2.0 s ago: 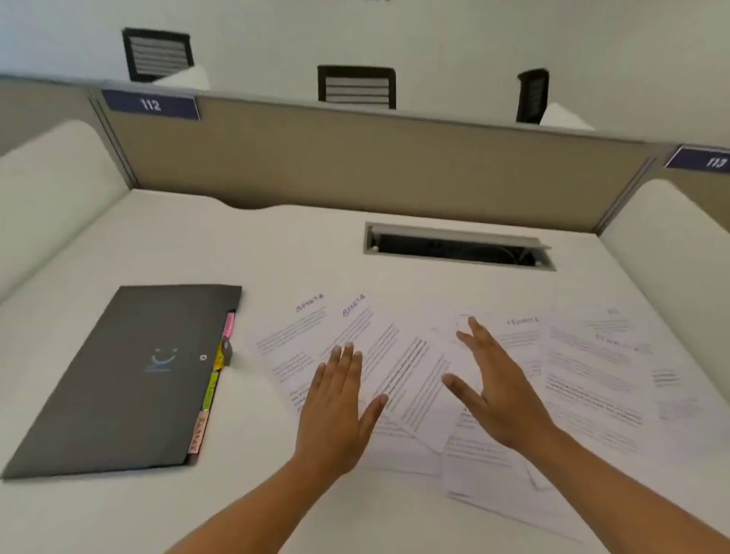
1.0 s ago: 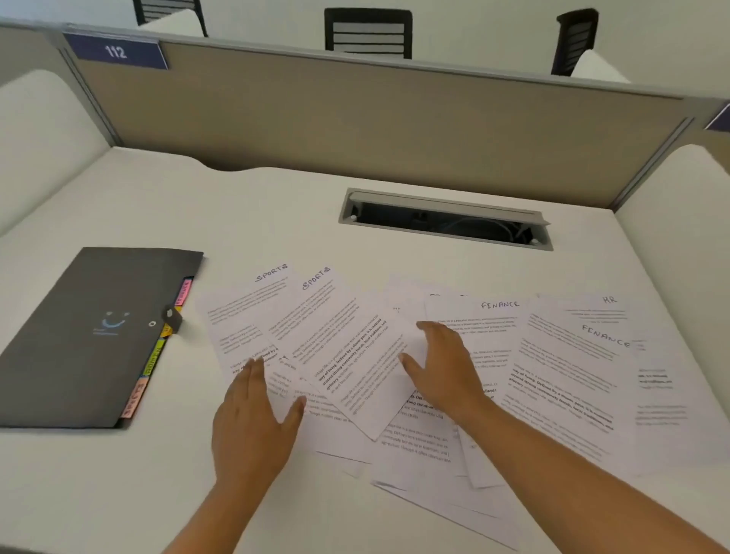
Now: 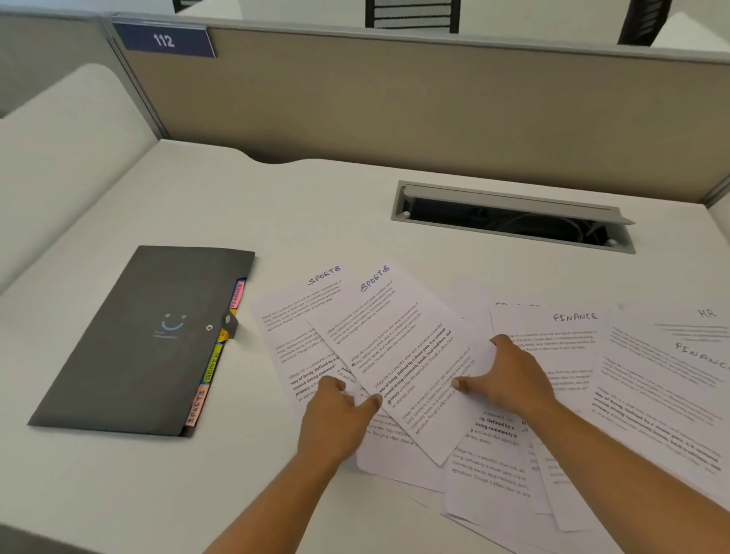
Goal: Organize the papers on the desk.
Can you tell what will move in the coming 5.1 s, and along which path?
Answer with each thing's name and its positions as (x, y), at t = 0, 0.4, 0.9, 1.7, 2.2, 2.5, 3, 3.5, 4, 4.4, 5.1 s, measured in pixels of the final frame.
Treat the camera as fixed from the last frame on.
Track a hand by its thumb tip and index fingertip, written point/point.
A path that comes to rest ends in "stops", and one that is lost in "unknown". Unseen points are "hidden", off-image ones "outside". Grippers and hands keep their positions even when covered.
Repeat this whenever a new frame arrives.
printed sheet headed SPORTS: (405, 361) (408, 362) (395, 376) (414, 393) (426, 406) (426, 404) (426, 406) (425, 402) (432, 351) (526, 382) hidden
printed sheet headed SPORTS: (297, 343) (297, 343) (297, 343) (297, 343) (310, 318) (311, 324) (304, 327) (307, 324) (282, 225) (416, 354) (537, 369)
left hand: (379, 391)/(348, 387) (373, 363)/(377, 376) (338, 374)/(351, 360) (346, 384)/(352, 381) (308, 319)/(269, 315) (305, 318)/(271, 296) (299, 310)/(273, 285) (266, 314)/(271, 324) (212, 180)/(211, 168) (354, 247)/(357, 247) (480, 372)/(490, 363)
right hand: (449, 381)/(490, 345) (471, 344)/(474, 354) (451, 396)/(444, 389) (461, 391)/(452, 389) (468, 404)/(461, 401) (466, 405)/(459, 403) (465, 403)/(457, 403) (465, 400)/(457, 401) (479, 358)/(469, 351) (498, 360)/(487, 351) (555, 406)/(554, 389)

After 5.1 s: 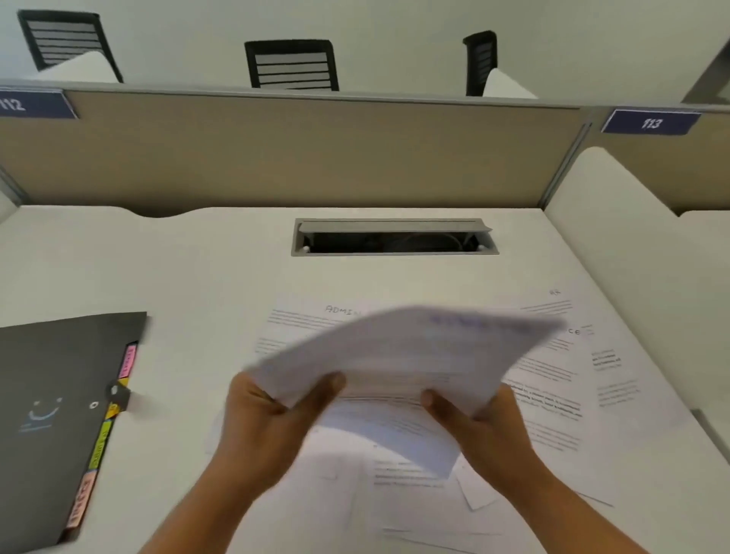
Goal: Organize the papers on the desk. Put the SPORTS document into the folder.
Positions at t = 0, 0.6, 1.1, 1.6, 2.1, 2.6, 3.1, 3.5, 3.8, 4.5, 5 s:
dark grey expanding folder: (48, 417) (48, 417) (48, 417) (41, 423) (94, 388) (76, 391) (66, 387) (68, 386) (65, 389) (58, 390) (62, 400)
printed sheet headed SPORTS: (399, 366) (406, 389) (331, 409) (287, 384) (318, 390) (304, 389) (268, 400) (282, 388) (283, 385) (241, 386) (173, 377)
left hand: (348, 379)/(342, 368) (327, 411)/(329, 395) (76, 401)/(84, 390) (98, 425)/(37, 409) (151, 438)/(95, 399) (102, 451)/(107, 406) (109, 459)/(77, 409) (84, 500)/(71, 453) (67, 478)/(81, 433) (18, 465)/(40, 439) (54, 468)/(70, 444)
right hand: (424, 394)/(420, 379) (393, 418)/(391, 410) (389, 409)/(373, 398) (323, 425)/(340, 404) (354, 427)/(352, 424) (335, 422)/(332, 420) (304, 439)/(319, 406) (313, 419)/(313, 403) (315, 415)/(312, 408) (296, 382)/(285, 377) (238, 346)/(222, 347)

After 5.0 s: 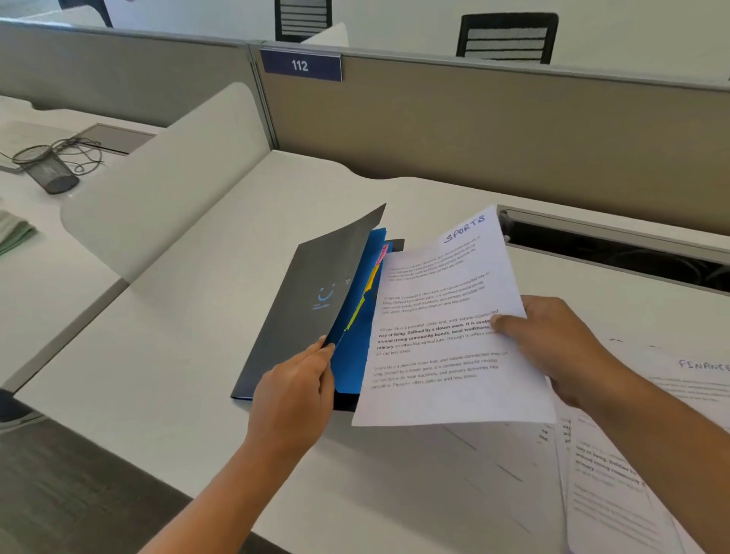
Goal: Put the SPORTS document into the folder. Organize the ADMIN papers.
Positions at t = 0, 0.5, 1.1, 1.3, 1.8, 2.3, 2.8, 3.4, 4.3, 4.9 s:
dark grey expanding folder: (316, 313) (323, 316) (322, 306) (328, 307) (327, 305) (337, 302) (337, 304) (328, 312) stops
printed sheet headed SPORTS: (445, 329) (422, 305) (395, 303) (392, 299) (376, 307) (377, 298) (374, 320) hidden hidden hidden
printed sheet headed ADMIN: (496, 440) (496, 440) (496, 440) (496, 440) (496, 440) (496, 440) (496, 440) (496, 440) (517, 363) (518, 345)
left hand: (324, 366)/(333, 352) (342, 371)/(351, 355) (339, 360)/(349, 343) (346, 364)/(352, 345) (343, 358)/(348, 341) (360, 359)/(359, 339) (356, 363)/(356, 341) (404, 415)/(393, 393) (461, 383)/(432, 347) (429, 330)/(430, 332)
right hand: (494, 319)/(481, 316) (461, 295)/(446, 292) (422, 310)/(402, 312) (414, 311)/(397, 308) (384, 295)/(388, 285) (377, 309)/(377, 294) (385, 322)/(386, 306) (568, 434)/(569, 406) (557, 452)/(582, 404) (552, 449)/(581, 403)

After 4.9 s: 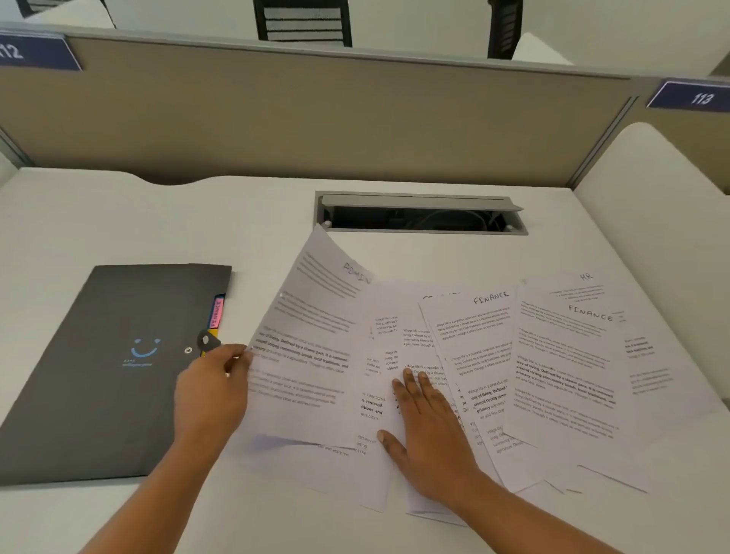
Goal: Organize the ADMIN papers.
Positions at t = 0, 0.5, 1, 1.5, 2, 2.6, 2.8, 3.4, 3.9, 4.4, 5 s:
printed sheet headed ADMIN: (310, 345) (305, 342) (466, 366) (470, 372) (454, 376) (397, 371) (367, 381) (359, 355) (362, 355) (270, 303) (243, 319)
printed sheet headed ADMIN: (359, 440) (344, 408) (332, 383) (297, 379) (289, 382) (294, 363) (285, 364) (353, 275) hidden hidden hidden
printed sheet headed FINANCE: (481, 371) (481, 371) (481, 371) (481, 371) (481, 371) (481, 371) (481, 371) (481, 371) (481, 371) (451, 362) (437, 374)
left hand: (239, 350)/(246, 350) (239, 381)/(244, 377) (337, 418)/(325, 384) (297, 414)/(262, 374) (287, 406)/(229, 402) (278, 384)/(280, 374) (310, 399)/(313, 386) (323, 392)/(322, 368) (317, 387)/(317, 360) (252, 347)/(243, 337) (228, 354)/(218, 335)
right hand: (381, 422)/(400, 369) (389, 356)/(374, 364) (503, 380)/(496, 376) (508, 391)/(498, 383) (494, 391)/(485, 384) (449, 373)/(438, 363) (423, 361)/(412, 351) (410, 368)/(400, 345) (390, 383)/(387, 362) (351, 438)/(378, 374) (446, 374)/(482, 341)

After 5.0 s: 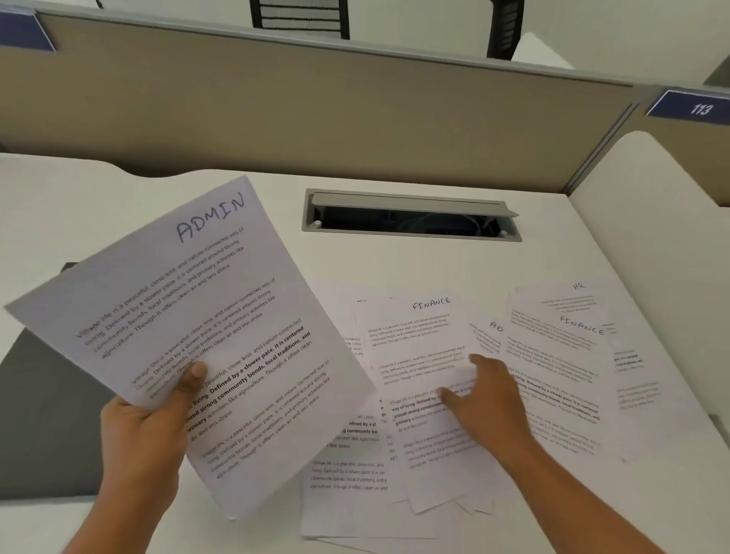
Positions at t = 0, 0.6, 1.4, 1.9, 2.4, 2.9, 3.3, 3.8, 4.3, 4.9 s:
printed sheet headed ADMIN: (211, 343) (253, 356) (254, 347) (254, 354) (264, 354) (254, 314) (266, 310) (267, 344) hidden hidden
printed sheet headed ADMIN: (488, 337) (507, 412) (493, 349) (494, 320) (468, 238) (458, 234) (418, 366) (388, 352) (371, 322) (412, 359)
printed sheet headed FINANCE: (424, 394) (451, 383) stops
left hand: (202, 369)/(191, 348) (241, 377)/(232, 360) (242, 364)/(232, 346) (240, 374)/(232, 357) (242, 370)/(236, 362) (227, 320)/(226, 326) (290, 341)/(303, 343) (290, 325)/(325, 330) (301, 323)/(314, 309) (335, 351)/(346, 334)
right hand: (434, 387)/(472, 352) (464, 349)/(476, 318) (481, 333)/(494, 317) (485, 279)/(488, 280) (524, 175)/(515, 172) (529, 119)/(516, 121) (405, 207)/(400, 203) (404, 188)/(404, 189) (446, 276)/(433, 248) (418, 367)/(427, 329)

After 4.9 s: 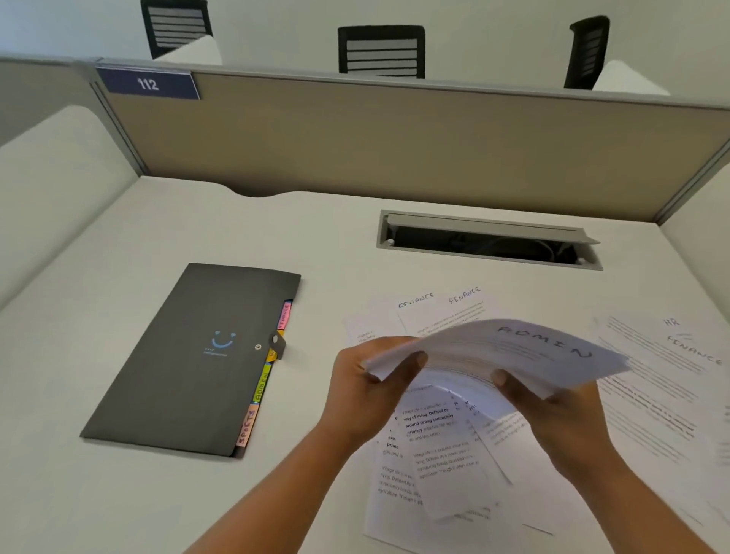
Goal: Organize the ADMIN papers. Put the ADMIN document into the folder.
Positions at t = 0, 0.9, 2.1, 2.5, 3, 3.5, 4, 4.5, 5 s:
dark grey expanding folder: (198, 356) (199, 355) (195, 347) (192, 347) (187, 351) (183, 347) (195, 356) (224, 362) (241, 368)
printed sheet headed ADMIN: (496, 360) (448, 374) (439, 385) (444, 387) (443, 389) (438, 390) (402, 383) (365, 354) (342, 350)
left hand: (417, 350)/(431, 334) (261, 378)/(210, 353) (243, 387)/(226, 324) (230, 393)/(231, 336) (220, 413)/(237, 349) (216, 392)/(205, 365) (200, 370)/(208, 373) (253, 381)/(255, 382) (279, 380)/(278, 386)
right hand: (496, 374)/(508, 337) (485, 387)/(482, 388) (476, 393)/(472, 388) (481, 395)/(477, 392) (480, 398)/(475, 400) (475, 396)/(468, 401) (446, 373)/(437, 374) (411, 330)/(397, 327) (374, 333)/(360, 332)

